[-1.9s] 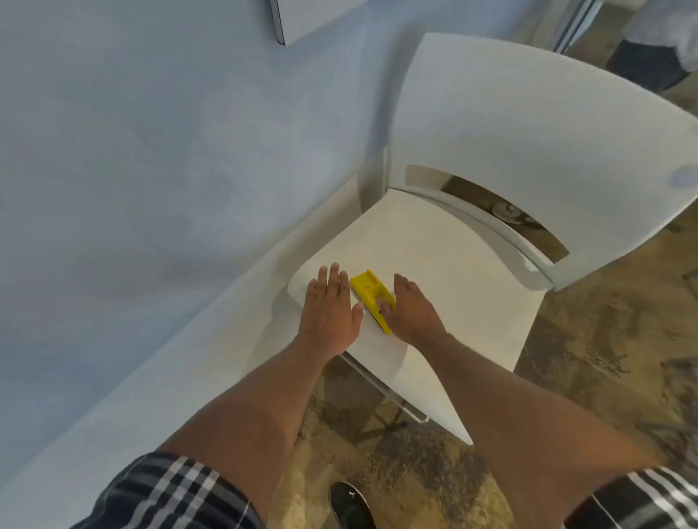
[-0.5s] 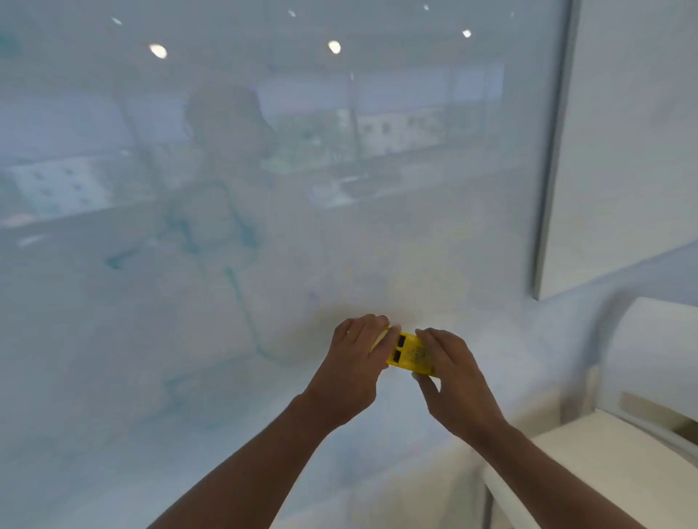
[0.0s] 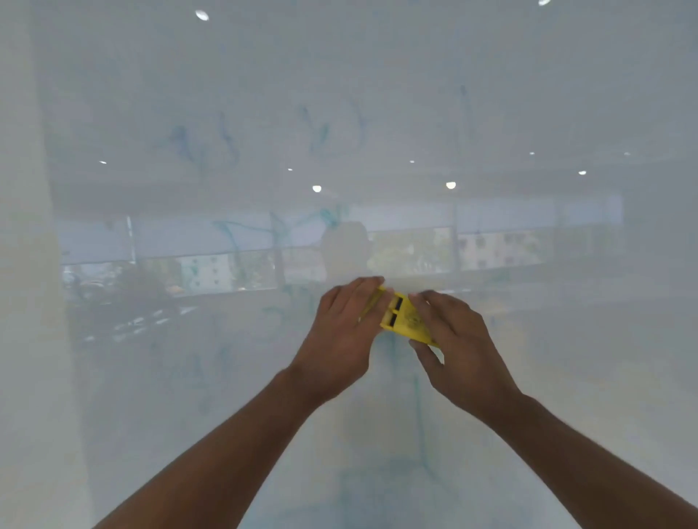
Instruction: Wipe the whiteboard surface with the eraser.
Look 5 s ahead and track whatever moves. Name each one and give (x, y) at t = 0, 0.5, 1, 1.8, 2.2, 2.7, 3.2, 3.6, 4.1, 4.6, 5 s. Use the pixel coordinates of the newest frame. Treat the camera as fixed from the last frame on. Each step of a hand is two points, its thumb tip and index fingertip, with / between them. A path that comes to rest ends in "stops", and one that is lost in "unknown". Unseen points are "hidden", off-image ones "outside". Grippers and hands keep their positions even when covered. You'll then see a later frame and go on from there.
yellow whiteboard eraser: (400, 316) (268, 196) (208, 190) (168, 158) (341, 87) (367, 107) (394, 140) (430, 193) (449, 201) (472, 132) (339, 194)
left hand: (362, 321)/(374, 290) (233, 213)/(231, 188) (142, 213)/(134, 186) (135, 218)/(120, 191) (144, 216)/(129, 190) (212, 190)/(199, 161) (276, 170)/(261, 140) (285, 170)/(266, 140) (286, 170)/(265, 138) (276, 173)/(262, 141) (200, 193)/(189, 162)
right hand: (413, 338)/(411, 295) (293, 218)/(274, 193) (229, 192)/(214, 169) (214, 192)/(182, 165) (347, 121)/(348, 86) (383, 134)/(374, 98) (430, 151)/(418, 123) (452, 211)/(433, 191) (463, 218)/(448, 196) (450, 172)/(454, 137) (356, 209)/(343, 199)

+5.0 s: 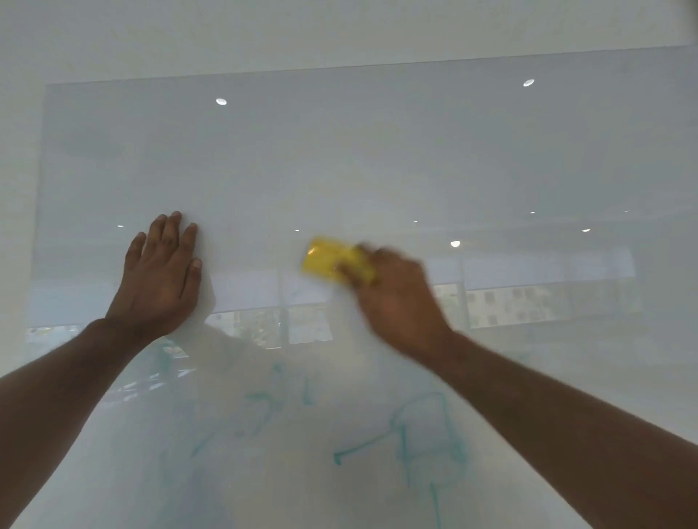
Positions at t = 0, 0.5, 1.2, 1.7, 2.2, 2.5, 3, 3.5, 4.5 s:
yellow whiteboard eraser: (338, 263) (230, 358) (215, 263) (140, 425) (150, 526) (121, 450) (132, 428) (325, 310) (323, 458)
left hand: (188, 262)/(182, 230) (120, 292)/(119, 257) (106, 301)/(117, 261) (99, 314)/(111, 273) (99, 318)/(110, 275) (97, 319)/(110, 276) (99, 325)/(110, 279) (177, 313)/(174, 274) (220, 315)/(210, 279)
right hand: (358, 278)/(343, 268) (244, 372)/(234, 368) (228, 300)/(214, 268) (171, 440)/(139, 430) (187, 490)/(166, 487) (148, 464)/(121, 451) (159, 474)/(132, 461) (334, 337)/(324, 304) (341, 470)/(329, 452)

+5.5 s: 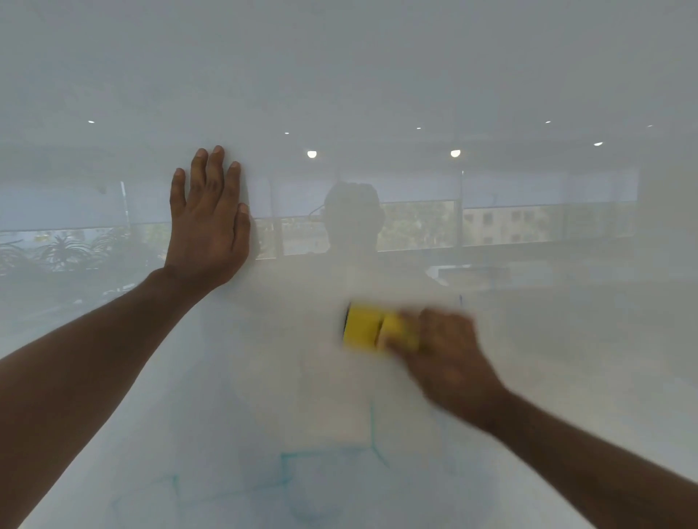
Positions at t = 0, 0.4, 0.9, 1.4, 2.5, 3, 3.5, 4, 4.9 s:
yellow whiteboard eraser: (380, 330) (538, 181) (442, 266) (300, 392) (442, 214) (553, 189) (319, 170) (228, 103) (136, 98)
left hand: (236, 205)/(227, 164) (237, 207)/(225, 168) (235, 212)/(226, 172) (225, 220)/(223, 178) (198, 273)/(186, 229) (266, 241)/(252, 201) (235, 235)/(223, 194) (135, 237)/(111, 198) (111, 242)/(89, 198)
right hand: (401, 343)/(385, 325) (528, 213)/(541, 175) (471, 265)/(460, 244) (319, 399)/(302, 391) (423, 262)/(435, 228) (534, 220)/(567, 187) (357, 160)/(338, 142) (260, 131)/(230, 97) (187, 93)/(155, 60)

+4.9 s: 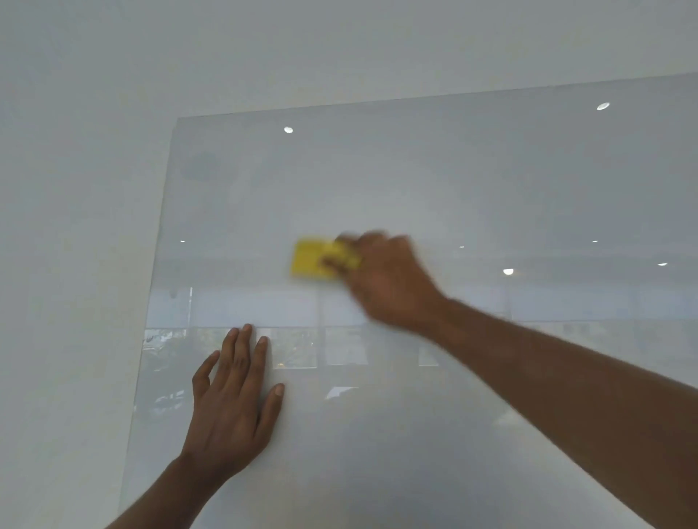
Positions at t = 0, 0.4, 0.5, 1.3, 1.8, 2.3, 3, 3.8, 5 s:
yellow whiteboard eraser: (324, 259) (342, 310) (329, 447) (523, 491) outside outside outside outside outside
left hand: (271, 384)/(257, 338) (261, 382)/(258, 338) (261, 381)/(256, 339) (335, 399)/(327, 354) (363, 396)/(354, 352) (405, 412)/(387, 362) (510, 451)/(492, 396) (503, 459)/(486, 404) outside/(483, 515)
right hand: (366, 254)/(346, 231) (366, 341)/(346, 321) (365, 451)/(331, 443) (549, 525)/(525, 492) outside outside outside outside outside/(509, 505)

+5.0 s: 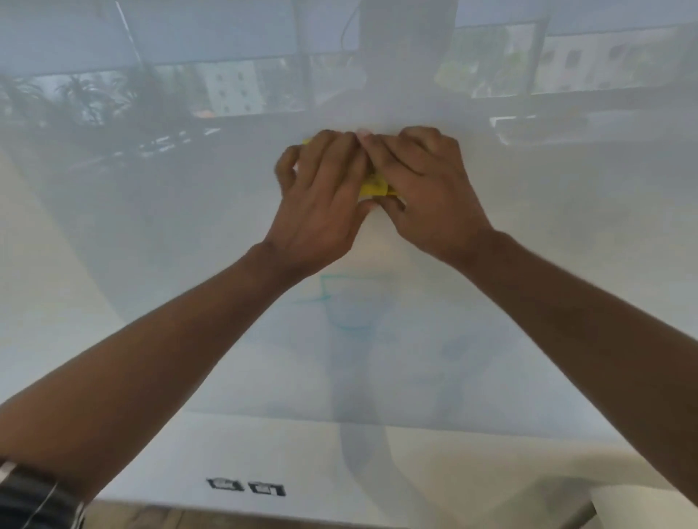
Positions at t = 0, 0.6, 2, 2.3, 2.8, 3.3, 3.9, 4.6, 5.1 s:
yellow whiteboard eraser: (354, 171) (263, 273) (364, 289) (369, 324) (272, 309) (131, 290) (169, 281) (303, 343) (229, 263)
left hand: (363, 185)/(350, 142) (288, 299)/(251, 287) (367, 323)/(353, 295) (351, 339)/(350, 313) (279, 335)/(249, 312) (153, 307)/(113, 303) (185, 302)/(148, 286) (292, 348)/(273, 321) (239, 269)/(223, 242)
right hand: (378, 182)/(374, 129) (417, 113)/(418, 69) (410, 176)/(412, 122) (407, 179)/(409, 124) (314, 217)/(315, 165) (265, 230)/(255, 183) (261, 230)/(251, 180) (267, 233)/(253, 181) (247, 264)/(219, 225)

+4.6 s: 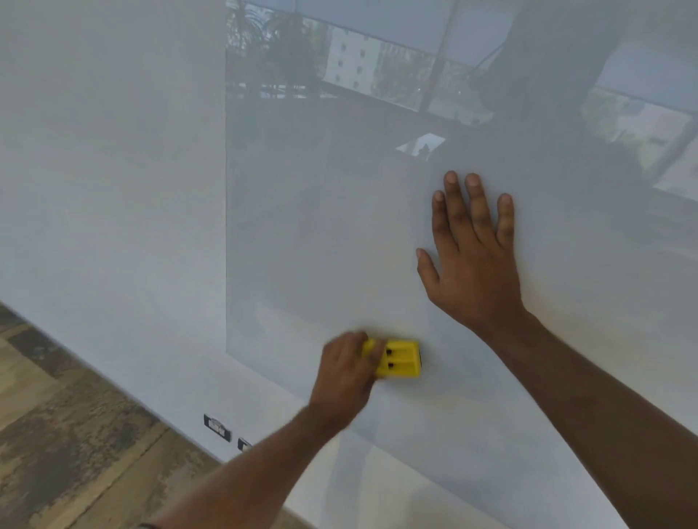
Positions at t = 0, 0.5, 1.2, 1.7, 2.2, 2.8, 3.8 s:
yellow whiteboard eraser: (392, 359) (370, 252) (481, 188) (400, 189) outside hidden outside
left hand: (374, 356)/(375, 324) (373, 261)/(374, 229) (328, 57)/(329, 10) outside outside outside outside
right hand: (427, 241)/(448, 186) (387, 261)/(385, 213) (541, 192)/(537, 156) (434, 198)/(405, 184) outside unknown

